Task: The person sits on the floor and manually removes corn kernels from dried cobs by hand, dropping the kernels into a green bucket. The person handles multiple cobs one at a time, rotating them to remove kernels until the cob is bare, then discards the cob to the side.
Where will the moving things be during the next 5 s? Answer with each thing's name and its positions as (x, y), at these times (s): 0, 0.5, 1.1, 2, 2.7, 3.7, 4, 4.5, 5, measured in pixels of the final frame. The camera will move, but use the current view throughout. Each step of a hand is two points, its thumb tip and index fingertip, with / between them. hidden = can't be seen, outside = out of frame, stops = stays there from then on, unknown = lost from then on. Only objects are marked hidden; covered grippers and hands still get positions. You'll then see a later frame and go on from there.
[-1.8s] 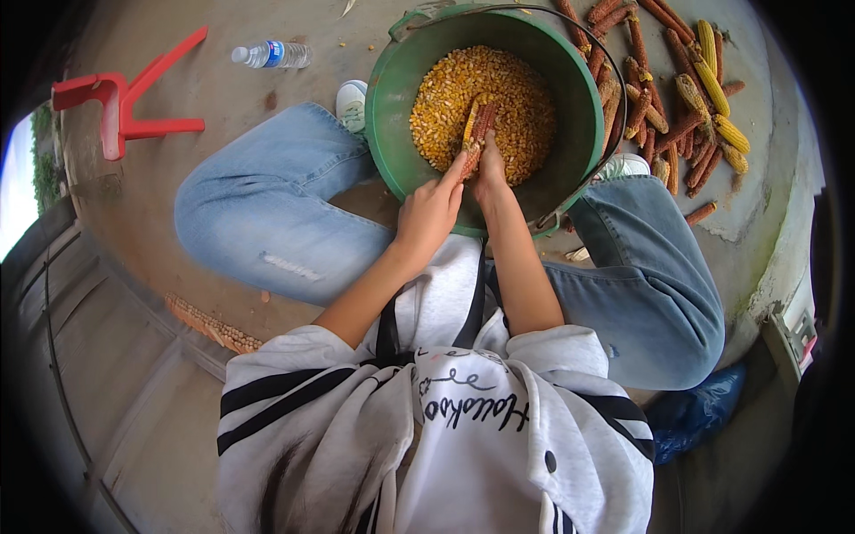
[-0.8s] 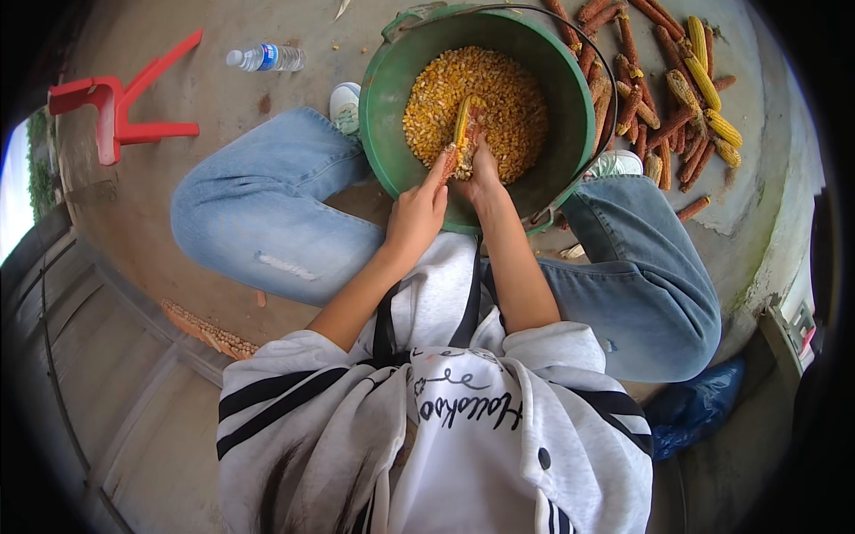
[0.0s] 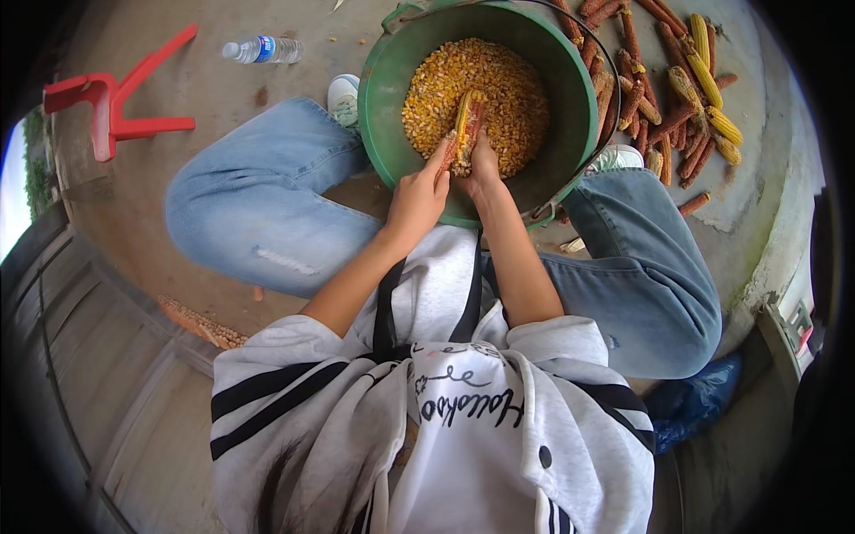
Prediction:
partly shelled yellow corn ear: (469, 129) (469, 125) (473, 106) (470, 112) (464, 113) (476, 122) stops
bare red corn cob: (449, 154) (437, 149) (409, 131) (442, 149) (463, 136) (461, 125) (462, 131) (454, 128) (459, 124)
left hand: (445, 173)/(444, 139) (439, 163)/(435, 132) (412, 149)/(404, 120) (446, 161)/(441, 129) (455, 156)/(456, 123) (461, 142)/(458, 112) (458, 142)/(453, 115) (454, 137)/(451, 107) (458, 136)/(454, 107)
right hand: (481, 129)/(454, 126) (480, 126)/(451, 125) (482, 101)/(454, 111) (484, 110)/(454, 112) (475, 125)/(450, 133) (486, 122)/(459, 118) (498, 122)/(468, 116) (486, 127)/(459, 123) (489, 122)/(461, 116)

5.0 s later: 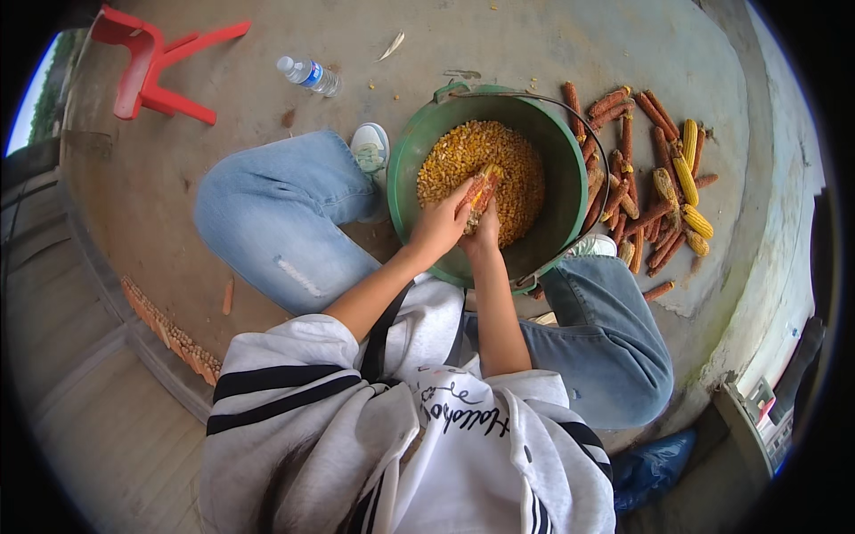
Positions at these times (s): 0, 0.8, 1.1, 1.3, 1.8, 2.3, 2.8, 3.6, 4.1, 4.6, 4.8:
bare red corn cob: (470, 195) (483, 210) (484, 209) (473, 210) (478, 211) (479, 209) (473, 201) (457, 209) (464, 201) (465, 211) (453, 225)
left hand: (467, 205)/(469, 179) (479, 223)/(485, 196) (479, 226)/(483, 200) (467, 221)/(472, 197) (471, 221)/(478, 197) (471, 219)/(479, 195) (468, 207)/(473, 187) (457, 218)/(464, 192) (463, 212)/(470, 187) (457, 222)/(469, 197) (448, 232)/(461, 204)
right hand: (492, 198)/(469, 188) (504, 208)/(483, 202) (508, 211)/(488, 208) (506, 209)/(483, 203) (503, 212)/(481, 207) (500, 208)/(481, 204) (495, 202)/(473, 195) (492, 204)/(468, 194) stops

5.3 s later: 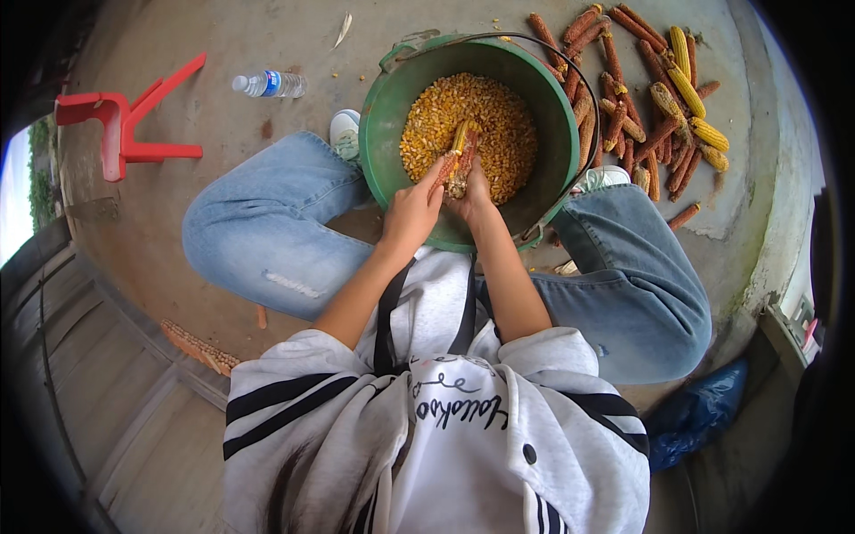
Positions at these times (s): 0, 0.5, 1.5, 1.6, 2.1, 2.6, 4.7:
bare red corn cob: (444, 174) (446, 176) (454, 170) (461, 159) (460, 153) (456, 155) (440, 154)
left hand: (442, 193)/(442, 164) (443, 194)/(444, 163) (449, 186)/(452, 157) (450, 181)/(453, 153) (450, 170)/(453, 141) (447, 164)/(451, 138) (439, 163)/(443, 141)

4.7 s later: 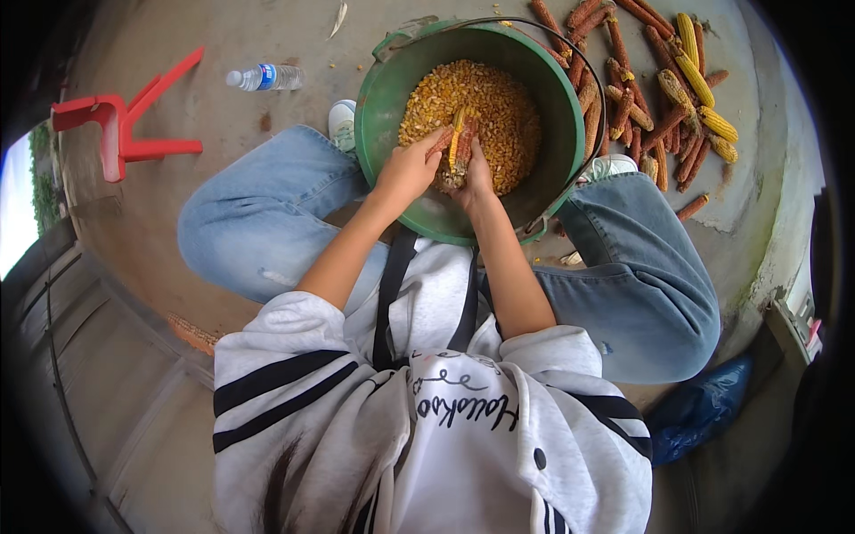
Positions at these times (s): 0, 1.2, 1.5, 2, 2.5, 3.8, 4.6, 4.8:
partly shelled yellow corn ear: (461, 144) (453, 152) (455, 150) (439, 151) (459, 143) (491, 121) (439, 135) (407, 142)
bare red corn cob: (440, 143) (443, 144) (444, 144) (435, 146) (427, 148) (427, 114) (386, 113) (386, 112)
left hand: (438, 152)/(442, 129) (431, 135)/(437, 114) (440, 153)/(449, 127) (428, 136)/(432, 116) (428, 162)/(417, 137) (427, 138)/(433, 136) (388, 105)/(421, 108) (388, 103)/(417, 110)
right hand: (474, 137)/(444, 135) (469, 142)/(444, 141) (469, 141)/(445, 144) (459, 143)/(433, 145) (474, 130)/(441, 136) (518, 115)/(484, 100) (456, 124)/(408, 121) (426, 125)/(379, 131)

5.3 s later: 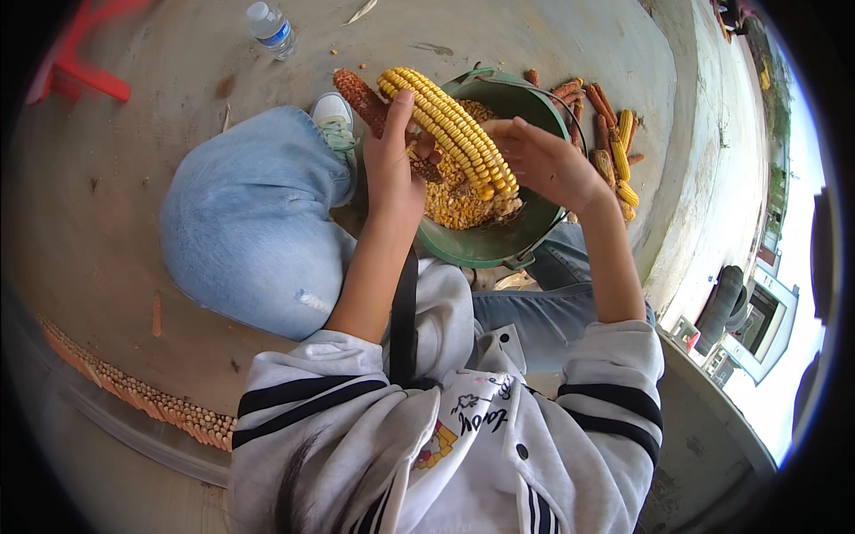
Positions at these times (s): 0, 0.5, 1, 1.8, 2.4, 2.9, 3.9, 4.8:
partly shelled yellow corn ear: (454, 136) (438, 131) (451, 127) (454, 129) (461, 138) (475, 154) (505, 184) (497, 186)
bare red corn cob: (374, 115) (362, 106) (390, 104) (402, 106) (406, 107) (426, 113) (479, 128) (459, 176)
left hand: (402, 94)/(413, 105) (406, 97)/(407, 102) (436, 103)/(427, 101) (446, 105)/(433, 97) (453, 110)/(439, 107) (470, 124)/(459, 123) (492, 154)/(488, 147) (458, 200)/(455, 169)
right hand: (516, 121)/(480, 134) outside outside outside (520, 2)/(494, 17) (536, 147)/(513, 144) (528, 190)/(496, 185) (477, 183)/(490, 176)

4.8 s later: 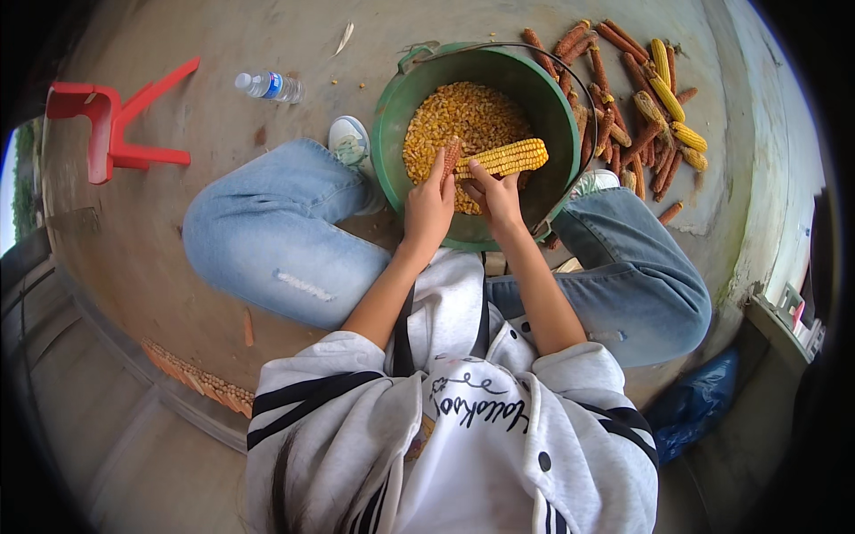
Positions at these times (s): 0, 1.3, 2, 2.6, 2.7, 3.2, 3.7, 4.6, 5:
partly shelled yellow corn ear: (502, 160) (512, 152) (509, 144) (508, 148) (495, 151) (515, 140) (533, 140) (478, 185) (479, 173)
bare red corn cob: (449, 162) (439, 162) (408, 168) (439, 170) (437, 155) (418, 157) (427, 162) (451, 187) (468, 183)
left hand: (453, 185)/(443, 156) (442, 180)/(428, 147) (416, 184)/(397, 151) (439, 185)/(435, 153) (440, 169)/(431, 138) (423, 172)/(413, 146) (431, 178)/(422, 155) (452, 202)/(443, 171) (468, 200)/(461, 170)
right hand: (474, 163)/(496, 153) (520, 141)/(513, 141) (523, 140)/(513, 137) (499, 153)/(506, 134) (487, 160)/(492, 139) (528, 135)/(535, 122) (554, 133)/(550, 132) (464, 207)/(476, 184) (462, 192)/(475, 174)

